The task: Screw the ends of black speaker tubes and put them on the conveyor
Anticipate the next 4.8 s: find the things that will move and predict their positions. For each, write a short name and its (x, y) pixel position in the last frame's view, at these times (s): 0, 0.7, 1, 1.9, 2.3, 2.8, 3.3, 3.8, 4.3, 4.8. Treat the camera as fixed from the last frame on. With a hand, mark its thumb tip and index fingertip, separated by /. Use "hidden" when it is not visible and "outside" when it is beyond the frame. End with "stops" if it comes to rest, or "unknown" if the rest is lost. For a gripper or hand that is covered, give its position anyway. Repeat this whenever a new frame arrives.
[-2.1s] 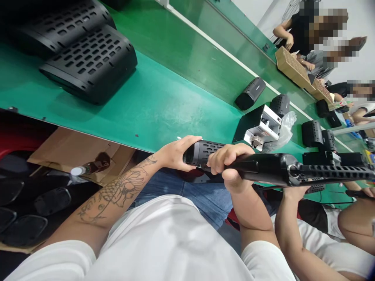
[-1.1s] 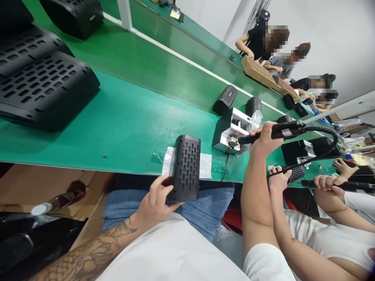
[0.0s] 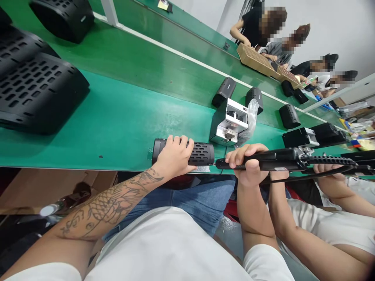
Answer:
black electric screwdriver: (264, 161) (249, 161) (246, 158) (255, 125) (272, 132) (265, 124) (248, 162) (228, 154) (229, 154) (259, 123)
left hand: (193, 166)/(189, 142) (194, 166)/(189, 141) (194, 166)/(190, 142) (180, 165)/(180, 139) (170, 169)/(163, 138) stops
right hand: (249, 160)/(245, 157) (226, 165)/(232, 161) (229, 170)/(232, 163) (248, 117)/(246, 124) (271, 118)/(265, 125) (256, 114)/(252, 121) (236, 169)/(230, 160) (199, 165)/(209, 159) (207, 166)/(213, 159) (251, 112)/(250, 120)

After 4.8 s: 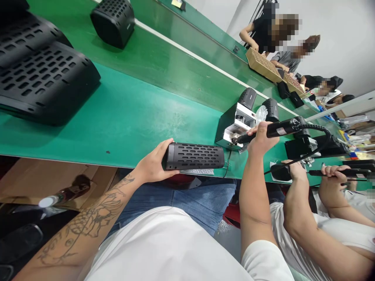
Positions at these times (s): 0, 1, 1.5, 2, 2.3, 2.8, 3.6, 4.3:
black electric screwdriver: (271, 130) (215, 154) (209, 158) (280, 125) (269, 127) (273, 137) (266, 159) (329, 207)
black perforated speaker tube: (194, 157) (186, 157) (185, 157) (187, 147) (183, 86) (201, 68) (206, 78) (206, 78)
black perforated speaker tube: (113, 22) (113, 22) (113, 22) (113, 22) (113, 22) (113, 22) (161, 1) (196, 157)
left hand: (177, 170)/(173, 139) (180, 172)/(175, 138) (180, 172)/(175, 139) (174, 162)/(163, 136) (169, 91)/(160, 96) (198, 62)/(194, 74) (155, 17)/(151, 34) (172, 171)/(173, 141)
right hand: (264, 119)/(261, 127) (174, 171)/(193, 155) (168, 179)/(188, 161) (273, 111)/(267, 120) (261, 118)/(261, 124) (264, 131)/(262, 135) (260, 161)/(254, 160) (349, 233)/(305, 193)

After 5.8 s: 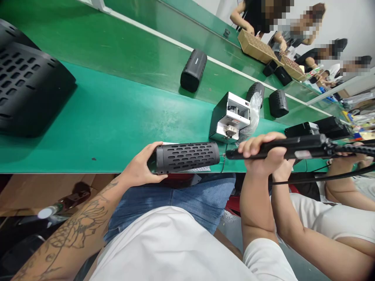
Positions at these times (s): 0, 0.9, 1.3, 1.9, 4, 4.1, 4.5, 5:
black electric screwdriver: (281, 148) (266, 167) (234, 162) (229, 165) hidden hidden (266, 120) (287, 158)
black perforated speaker tube: (186, 157) (186, 156) (187, 156) (187, 156) (181, 157) (177, 160) (178, 159) (183, 151)
left hand: (165, 172)/(163, 143) (165, 172)/(162, 141) (166, 172)/(163, 142) (166, 172)/(163, 142) (172, 181)/(154, 156) (174, 190)/(152, 170) (180, 184)/(198, 180) (194, 165)/(194, 140)
right hand: (279, 147)/(260, 140) (271, 178)/(246, 160) (217, 173)/(213, 163) (207, 179)/(207, 164) unknown

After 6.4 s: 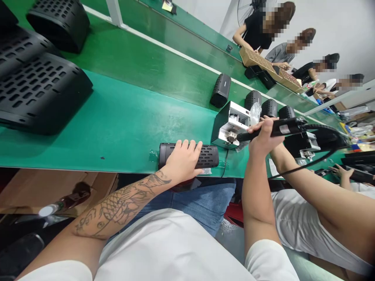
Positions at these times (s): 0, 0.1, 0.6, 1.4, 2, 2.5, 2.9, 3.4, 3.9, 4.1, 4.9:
black electric screwdriver: (272, 130) (265, 128) (275, 164) (229, 159) (269, 139) (264, 133) (219, 161) (201, 153) (193, 159) (198, 157) (265, 125)
black perforated speaker tube: (189, 156) (189, 157) (190, 157) (188, 158) (190, 158) (188, 159) (184, 158) (182, 158) (181, 159) (179, 159) (185, 105)
left hand: (200, 170)/(200, 144) (197, 171)/(199, 144) (173, 169)/(179, 145) (175, 170)/(180, 145) (175, 170)/(175, 142) (173, 172)/(168, 142) (174, 172)/(169, 143) (175, 174)/(170, 143) stops
right hand: (271, 119)/(266, 125) (264, 116)/(260, 123) (270, 159)/(255, 154) (201, 167)/(209, 162) (255, 127)/(251, 130) (261, 121)/(257, 128) (193, 170)/(195, 159) (158, 168)/(175, 158) (149, 202)/(173, 165) (211, 188)/(233, 159) (258, 115)/(256, 122)

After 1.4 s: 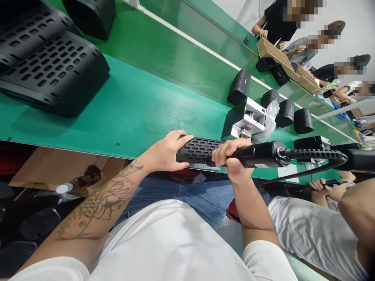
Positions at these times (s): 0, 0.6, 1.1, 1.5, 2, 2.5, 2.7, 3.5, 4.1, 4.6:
black electric screwdriver: (255, 155) (294, 138) (285, 132) (252, 156) (227, 146) (217, 152) (218, 151) (285, 124) (295, 129) (285, 126)
black perforated speaker tube: (200, 151) (204, 151) (201, 152) (196, 151) (192, 151) (191, 151) (190, 152) (202, 96) (209, 59) (207, 64)
left hand: (186, 162)/(193, 138) (186, 162)/(188, 134) (183, 164)/(181, 134) (185, 164)/(183, 134) stops
right hand: (225, 161)/(229, 156) (282, 125)/(274, 128) (285, 119)/(276, 127) (225, 162)/(221, 152) (184, 158)/(195, 149) (172, 190)/(193, 157) (232, 182)/(255, 156) (280, 113)/(275, 120) (284, 118)/(286, 123) (275, 116)/(275, 123)

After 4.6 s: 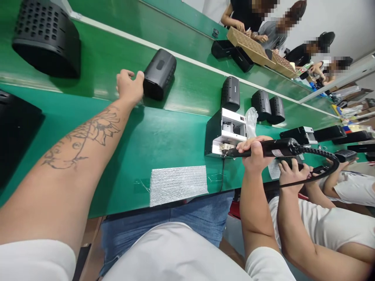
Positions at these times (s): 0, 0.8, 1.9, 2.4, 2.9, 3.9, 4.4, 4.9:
black electric screwdriver: (267, 148) (269, 180) (273, 229) (270, 229) (271, 229) (270, 158) (270, 174) (294, 199)
black perforated speaker tube: (48, 39) (77, 52) (179, 185) (181, 186) (181, 186) (189, 200) stops
left hand: (141, 71)/(131, 80) (84, 74)/(46, 63) (156, 211)/(158, 175) (158, 211)/(158, 175) (158, 210)/(157, 174) (175, 217)/(187, 203) outside outside
right hand: (254, 140)/(255, 143) (249, 176)/(251, 172) (250, 231)/(248, 217) (242, 236)/(243, 219) (249, 231)/(247, 217) (266, 149)/(261, 146) (287, 168)/(269, 159) (316, 203)/(289, 184)

